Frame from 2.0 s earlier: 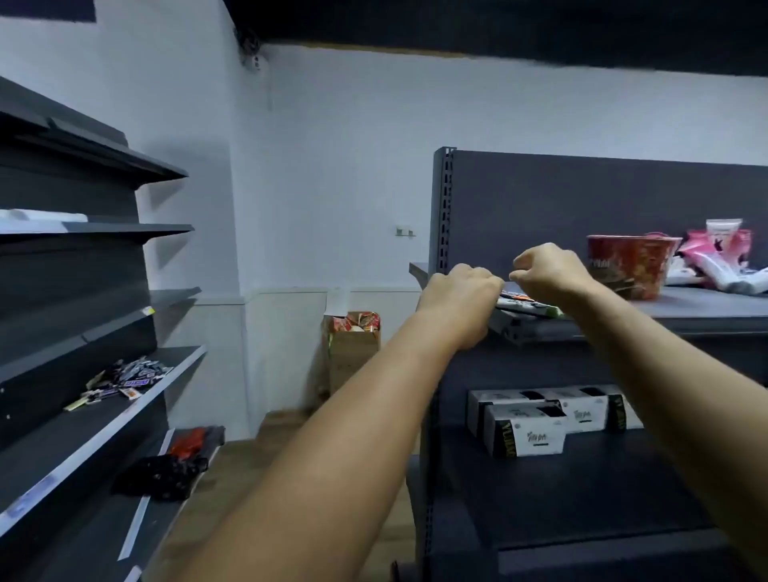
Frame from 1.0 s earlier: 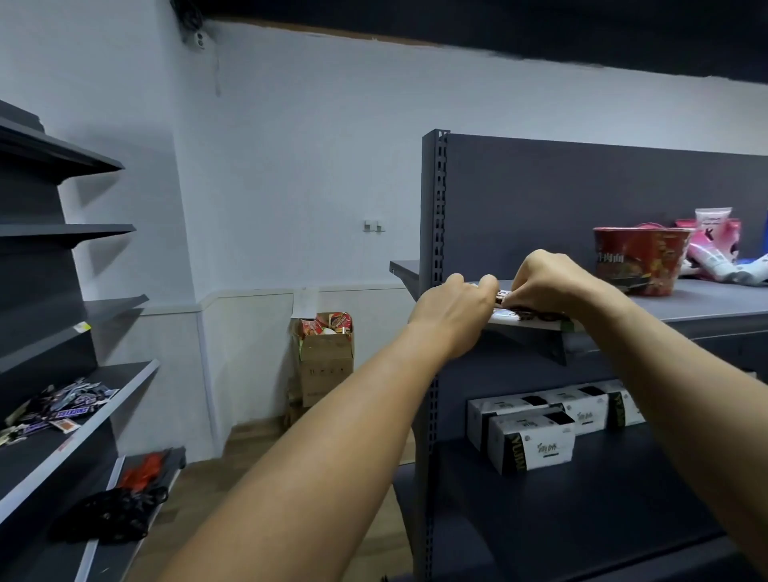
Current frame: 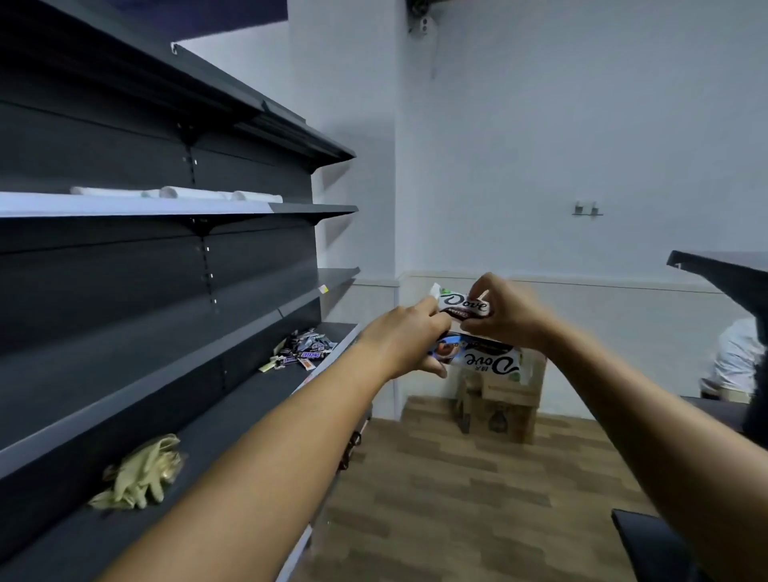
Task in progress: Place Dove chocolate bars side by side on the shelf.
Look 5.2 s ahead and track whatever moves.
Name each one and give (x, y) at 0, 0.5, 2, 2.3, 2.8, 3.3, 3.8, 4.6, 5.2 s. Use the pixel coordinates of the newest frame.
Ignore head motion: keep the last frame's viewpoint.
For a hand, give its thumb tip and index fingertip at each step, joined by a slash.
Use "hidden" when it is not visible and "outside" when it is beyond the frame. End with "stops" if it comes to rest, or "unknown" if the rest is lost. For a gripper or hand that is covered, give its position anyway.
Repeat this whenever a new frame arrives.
white Dove bar with blue swirl: (478, 356) (383, 303) (244, 283) (218, 288) (196, 300) (189, 307) stops
white Dove bar with orange swirl: (468, 305) (394, 277) (263, 277) (237, 282) (215, 290) (205, 292) (203, 299) (206, 297) (205, 285)
left hand: (448, 368)/(437, 329) (374, 314)/(359, 294) (235, 292)/(228, 281) (210, 296)/(200, 287) (189, 308)/(176, 301) (180, 312)/(168, 305) (179, 333)/(171, 322) (181, 321)/(175, 312) (204, 294)/(198, 293)
right hand: (461, 323)/(470, 297) (398, 288)/(398, 271) (264, 281)/(260, 273) (239, 285)/(233, 275) (217, 292)/(208, 282) (207, 294)/(198, 285) (208, 305)/(201, 297) (210, 304)/(204, 295) (200, 284)/(205, 284)

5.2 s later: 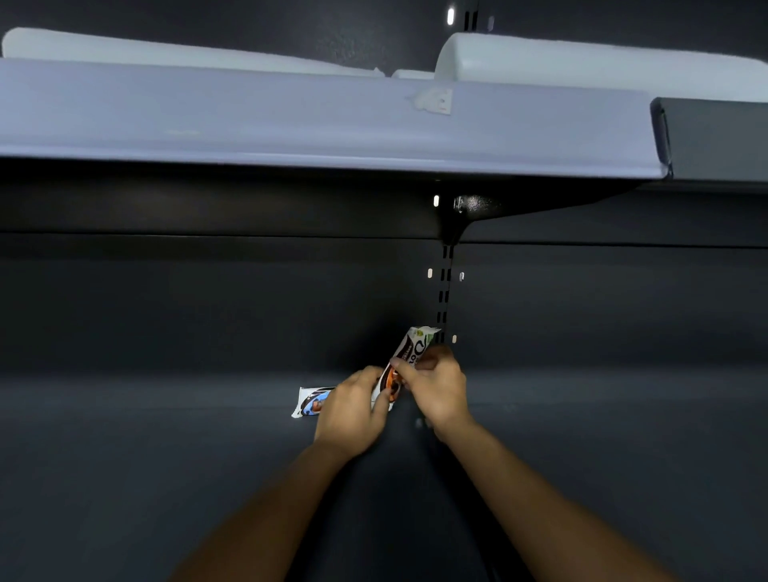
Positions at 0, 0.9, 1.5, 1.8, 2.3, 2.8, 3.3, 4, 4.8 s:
white Dove bar with blue swirl: (322, 402) (337, 397) (344, 400) (357, 400) (362, 399) (346, 377) (341, 398) stops
white Dove bar with orange swirl: (406, 364) (412, 390) (417, 397) (417, 399) (429, 398) stops
left hand: (387, 386)/(386, 375) (344, 412)/(350, 407) (315, 435)/(319, 409) (338, 440)/(348, 408) (341, 436)/(346, 416) (334, 369)/(320, 350) (313, 391)/(306, 376) (301, 393)/(300, 392) (303, 391)/(295, 390)
right hand: (391, 359)/(415, 360) (422, 426)/(409, 389) (439, 430)/(422, 402) (438, 429)/(420, 401) (412, 421)/(403, 395) (347, 410)/(359, 370) (361, 432)/(353, 398) (358, 432)/(341, 413) (358, 433)/(345, 403)

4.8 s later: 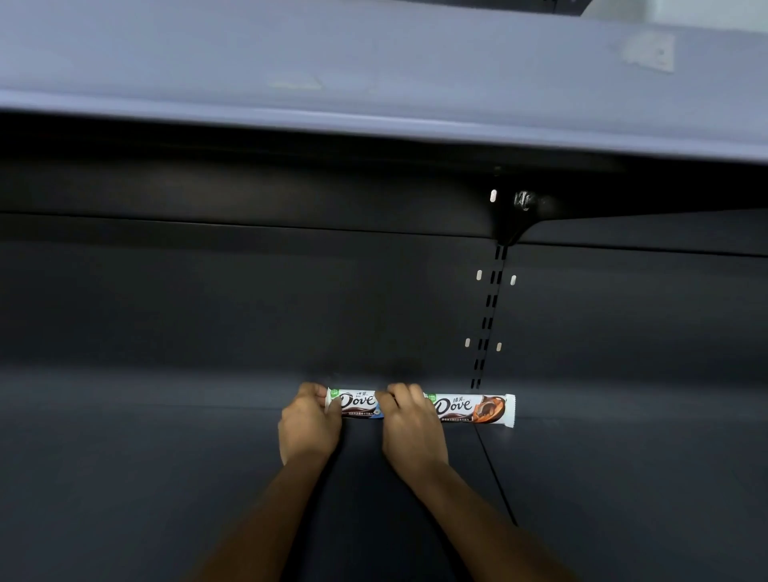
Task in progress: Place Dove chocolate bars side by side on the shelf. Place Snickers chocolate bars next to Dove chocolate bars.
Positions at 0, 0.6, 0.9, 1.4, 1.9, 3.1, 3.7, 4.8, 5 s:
white Dove bar with orange swirl: (469, 408) (469, 408) (470, 408) (489, 425) (489, 425) (470, 408) (469, 406) (449, 397) (449, 397)
left hand: (333, 395)/(325, 393) (330, 398)/(317, 389) (372, 423)/(365, 403) (478, 486)/(473, 472) (499, 524)/(466, 484) (501, 436)/(482, 398) (506, 430)/(487, 400) outside outside
right hand: (391, 442)/(378, 410) (388, 448)/(379, 418) (408, 480)/(409, 449) (501, 479)/(492, 458) (557, 512)/(546, 492) (525, 406)/(523, 407) (524, 429)/(526, 402) outside outside

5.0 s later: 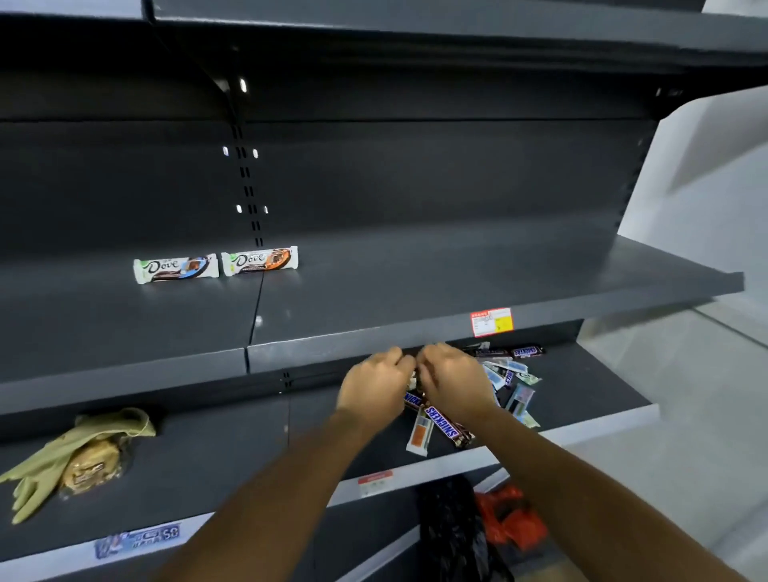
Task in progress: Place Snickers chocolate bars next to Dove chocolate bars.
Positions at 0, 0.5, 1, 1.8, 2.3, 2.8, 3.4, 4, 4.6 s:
brown Snickers bar: (444, 425) (444, 425) (449, 419) (450, 435) (451, 415) (443, 388) (409, 271) (356, 235) (281, 230)
brown Snickers bar: hidden (478, 401) (477, 408) (473, 417) (478, 401) (479, 374) (437, 263) (381, 239) (335, 252)
left hand: (394, 386)/(404, 373) (425, 400)/(430, 392) (428, 424)/(437, 403) (433, 441)/(441, 422) (441, 425)/(441, 405) (435, 387)/(434, 367) (409, 284)/(411, 265) (349, 225)/(359, 224) (276, 218)/(270, 221)
right hand: (422, 364)/(425, 369) (493, 391)/(489, 396) (491, 411)/(486, 402) (485, 419)/(478, 404) (488, 415)/(482, 393) (490, 391)/(483, 359) (436, 276)/(443, 247) (388, 248)/(383, 227) (347, 261)/(336, 246)

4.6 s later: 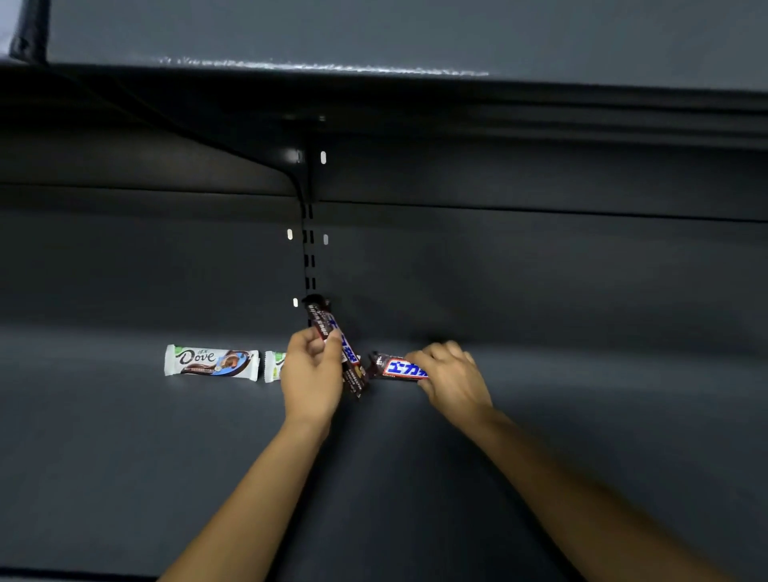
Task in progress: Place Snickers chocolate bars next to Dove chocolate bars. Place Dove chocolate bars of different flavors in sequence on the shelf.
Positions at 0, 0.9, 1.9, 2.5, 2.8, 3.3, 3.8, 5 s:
brown Snickers bar: (337, 346) (339, 360) (410, 369) (407, 387) (407, 387) (414, 385) (406, 375) (406, 375)
brown Snickers bar: (408, 368) (405, 379) (413, 384) (413, 372) stops
left hand: (333, 330)/(327, 329) (334, 346)/(329, 350) (366, 374)/(364, 361) (381, 382)/(379, 365) (381, 383)/(377, 368) (418, 389)/(409, 373) (485, 452)/(474, 418) outside
right hand: (423, 387)/(411, 363) (415, 389)/(414, 369) (428, 378)/(423, 352) (426, 391)/(422, 365) (427, 390)/(427, 369) (450, 397)/(450, 373) (508, 449)/(501, 423) outside

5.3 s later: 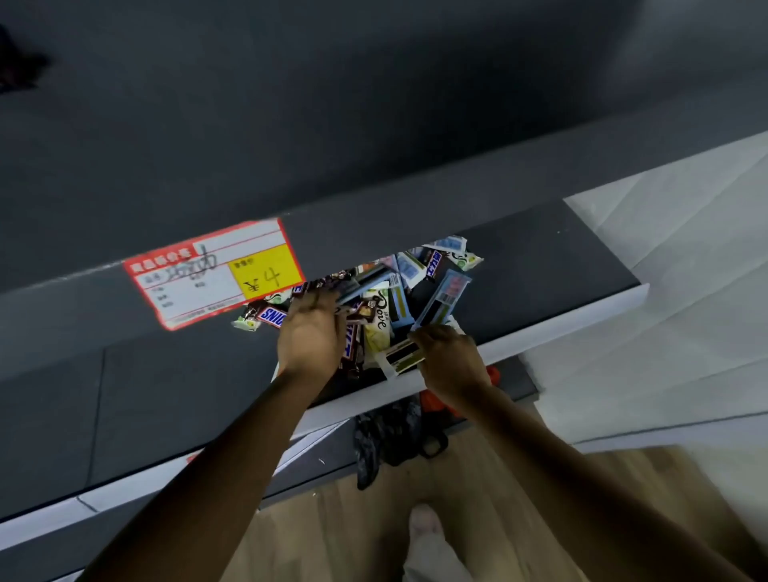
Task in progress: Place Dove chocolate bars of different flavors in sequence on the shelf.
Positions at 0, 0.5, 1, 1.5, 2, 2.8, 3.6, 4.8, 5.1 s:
pink and light blue Dove bar: (362, 286) (360, 293) (355, 295) (352, 311) (311, 359) (70, 344) (111, 29) (158, 54) (164, 60)
white and olive-yellow Dove bar: (409, 354) (408, 354) (401, 348) (399, 313) (357, 348) outside outside outside outside
left hand: (341, 314)/(332, 298) (352, 306)/(337, 296) (343, 305)/(338, 298) (319, 300)/(340, 295) (304, 396)/(290, 354) outside (28, 13)/outside (97, 33)/outside (114, 31)/outside
right hand: (425, 354)/(408, 326) (419, 353)/(398, 331) (410, 363)/(405, 331) (403, 328)/(402, 289) (354, 369)/(363, 318) outside outside outside outside

